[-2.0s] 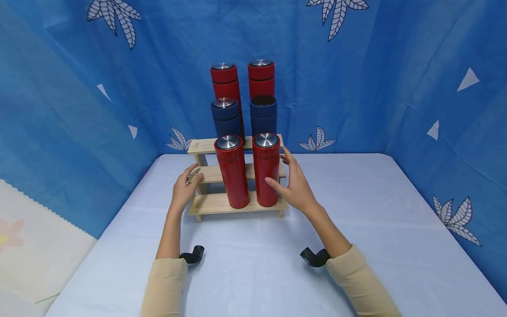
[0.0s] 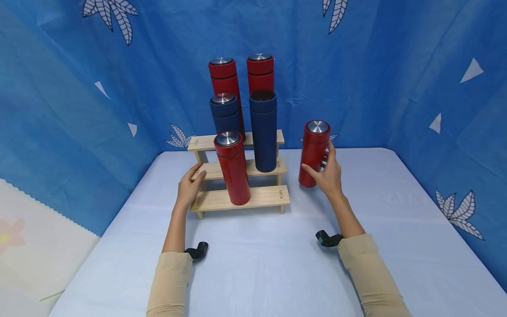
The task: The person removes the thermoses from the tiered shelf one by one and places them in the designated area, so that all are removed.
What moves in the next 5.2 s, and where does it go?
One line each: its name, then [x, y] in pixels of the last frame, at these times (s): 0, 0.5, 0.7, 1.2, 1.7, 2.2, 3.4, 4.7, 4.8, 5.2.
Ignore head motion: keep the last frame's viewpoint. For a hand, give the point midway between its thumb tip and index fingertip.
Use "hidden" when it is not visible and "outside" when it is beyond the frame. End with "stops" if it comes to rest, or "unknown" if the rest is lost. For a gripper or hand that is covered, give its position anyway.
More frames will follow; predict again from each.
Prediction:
red thermos with steel top: [234, 169] [234, 169] [234, 169] [234, 169] [234, 169] [234, 169] [254, 172] [346, 152] [345, 154] [343, 161]
right hand: [316, 152] [314, 157] [315, 157] [316, 157] [314, 149] [251, 169] [258, 178] [350, 154] [350, 156] [348, 163]

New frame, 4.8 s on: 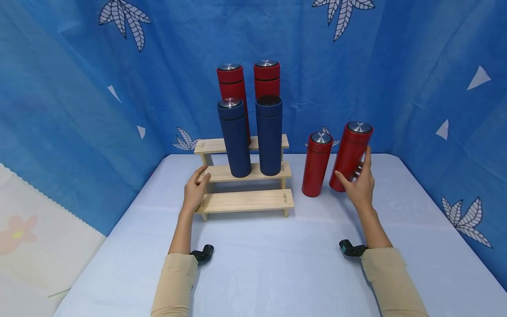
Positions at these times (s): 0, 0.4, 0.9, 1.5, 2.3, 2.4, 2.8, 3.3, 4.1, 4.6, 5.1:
blue thermos with dark top: [269, 136] [269, 136] [269, 136] [269, 136] [269, 136] [269, 136] [269, 136] [270, 136] [284, 153] [338, 157] [395, 145]
right hand: [354, 160] [352, 167] [352, 169] [355, 168] [345, 145] [332, 142] [288, 136] [273, 140] [287, 159] [341, 165] [396, 151]

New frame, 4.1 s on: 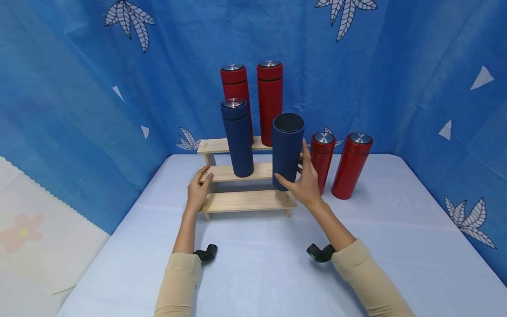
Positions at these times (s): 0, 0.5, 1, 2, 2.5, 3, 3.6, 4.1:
blue thermos with dark top: [287, 152] [341, 156] [398, 145] [386, 168] [386, 168] [386, 168] [385, 164] [385, 164]
right hand: [290, 158] [344, 165] [399, 151] [391, 171] [390, 172] [392, 170] [380, 151] [289, 138]

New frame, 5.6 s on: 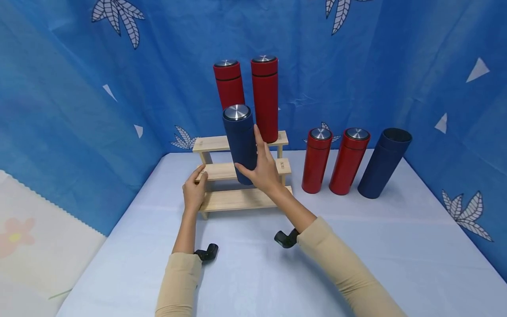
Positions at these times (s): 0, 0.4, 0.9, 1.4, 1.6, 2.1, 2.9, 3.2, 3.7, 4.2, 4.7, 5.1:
blue thermos with steel top: [242, 144] [271, 161] [354, 173] [391, 184] [394, 185] stops
right hand: [244, 146] [276, 165] [359, 178] [399, 187] [403, 188] [404, 188] [405, 193] [367, 194] [305, 180] [282, 126] [269, 97] [269, 94]

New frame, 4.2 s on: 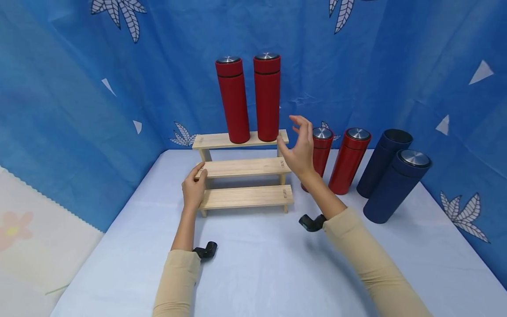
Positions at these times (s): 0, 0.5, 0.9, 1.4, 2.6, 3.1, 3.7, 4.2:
red thermos with black ring: [268, 97] [268, 97] [267, 98] [272, 106] [353, 173] [357, 180] stops
right hand: [284, 125] [271, 95] [271, 93] [275, 106] [357, 177] [362, 183] [362, 188] [362, 188]

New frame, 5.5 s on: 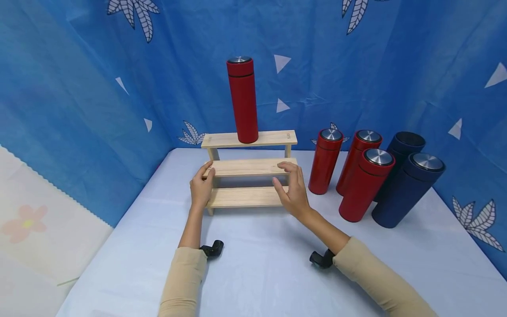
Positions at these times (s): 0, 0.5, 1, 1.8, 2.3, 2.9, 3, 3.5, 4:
red thermos with black ring: [244, 100] [244, 100] [244, 100] [248, 108] [266, 131] [321, 163] [324, 168] [327, 178] [326, 183]
right hand: [277, 171] [260, 120] [248, 99] [251, 113] [270, 139] [325, 174] [328, 178] [331, 186] [330, 191]

